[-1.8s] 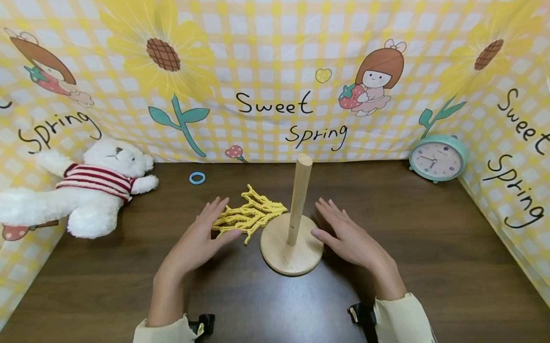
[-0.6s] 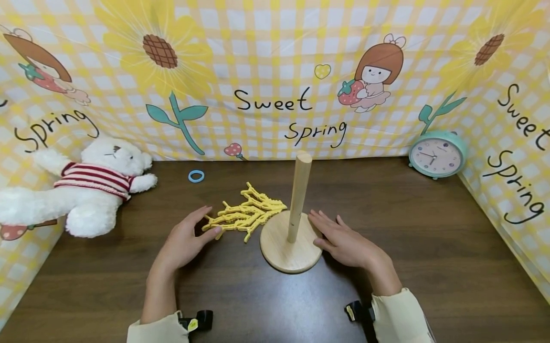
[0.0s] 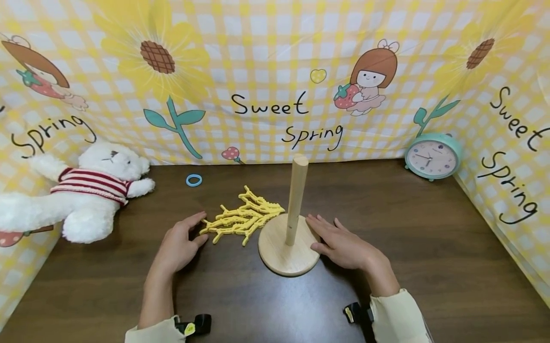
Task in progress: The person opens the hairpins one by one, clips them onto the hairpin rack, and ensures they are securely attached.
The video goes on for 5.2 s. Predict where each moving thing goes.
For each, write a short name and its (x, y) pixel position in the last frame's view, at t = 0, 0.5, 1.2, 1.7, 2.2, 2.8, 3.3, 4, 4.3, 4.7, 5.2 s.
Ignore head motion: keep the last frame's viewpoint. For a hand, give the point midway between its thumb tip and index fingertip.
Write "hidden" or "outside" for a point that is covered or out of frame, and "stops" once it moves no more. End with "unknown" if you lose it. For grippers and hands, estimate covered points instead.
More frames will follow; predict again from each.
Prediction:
yellow hair clip: (233, 220) (233, 220) (229, 215) (240, 207) (247, 203) (249, 198) (258, 198) (272, 208) (283, 213) (293, 216) (290, 218)
left hand: (200, 223) (199, 222) (197, 212) (207, 207) (216, 207) (221, 206) (229, 209) (244, 215) (255, 220) (263, 220) (259, 223)

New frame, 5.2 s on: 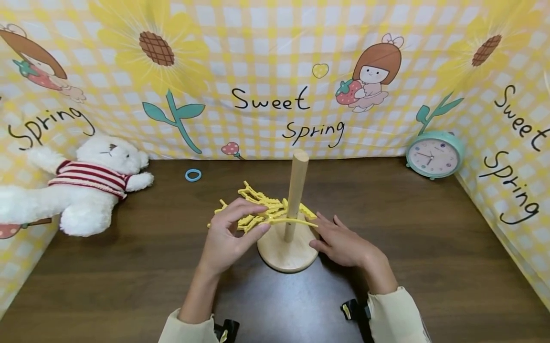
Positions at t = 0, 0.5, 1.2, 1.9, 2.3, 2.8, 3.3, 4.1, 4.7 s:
left hand: (258, 219) (258, 219) (250, 218) (225, 216) (216, 220) (211, 225) (209, 225) (206, 225) (207, 220)

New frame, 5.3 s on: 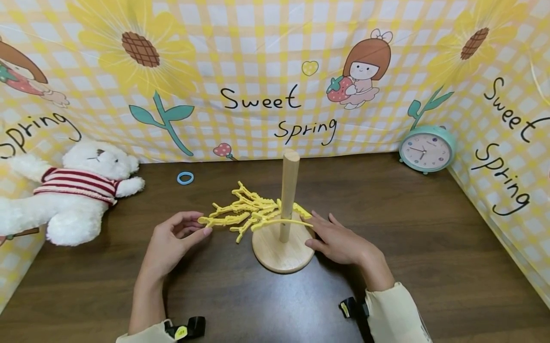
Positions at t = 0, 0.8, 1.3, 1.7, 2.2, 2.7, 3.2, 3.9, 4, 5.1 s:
yellow hair clip: (230, 219) (236, 208) (230, 197) (217, 197) (244, 203) (272, 206) (285, 210) stops
left hand: (199, 220) (204, 212) (192, 199) (181, 193) (207, 195) (235, 203) (249, 209) (250, 214) (250, 214) (233, 221)

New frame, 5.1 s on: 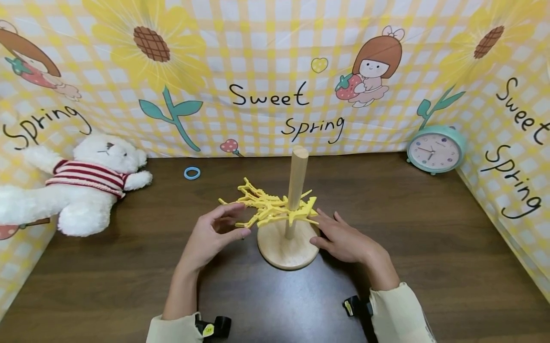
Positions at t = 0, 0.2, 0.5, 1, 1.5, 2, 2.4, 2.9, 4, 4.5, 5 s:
yellow hair clip: (259, 214) (259, 214) (259, 214) (259, 214) (259, 214) (258, 204) (255, 196) (243, 183) (252, 189) (276, 195) (291, 200)
left hand: (239, 217) (238, 220) (238, 223) (237, 226) (236, 225) (233, 216) (227, 206) (209, 193) (217, 198) (243, 206) (258, 211)

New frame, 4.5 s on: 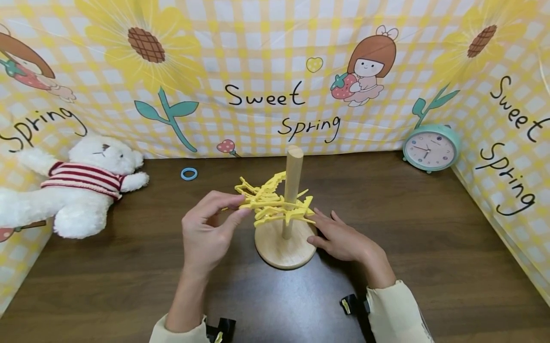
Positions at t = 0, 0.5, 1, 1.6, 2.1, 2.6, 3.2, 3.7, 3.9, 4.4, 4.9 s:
yellow hair clip: (272, 194) (287, 199) (290, 201) (291, 202) (289, 204) stops
left hand: (239, 206) (254, 211) (258, 212) (257, 211) (253, 209) (254, 210) (253, 210) (245, 207) (236, 204) (216, 199) (212, 203)

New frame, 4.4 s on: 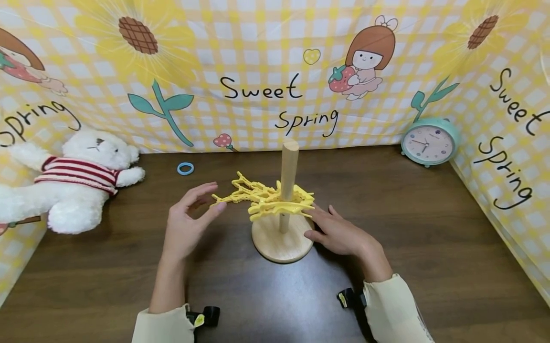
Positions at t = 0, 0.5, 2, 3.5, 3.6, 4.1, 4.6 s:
yellow hair clip: (242, 197) (242, 197) (245, 200) (236, 182) (237, 181) stops
left hand: (212, 195) (208, 199) (214, 208) (207, 190) (207, 189) stops

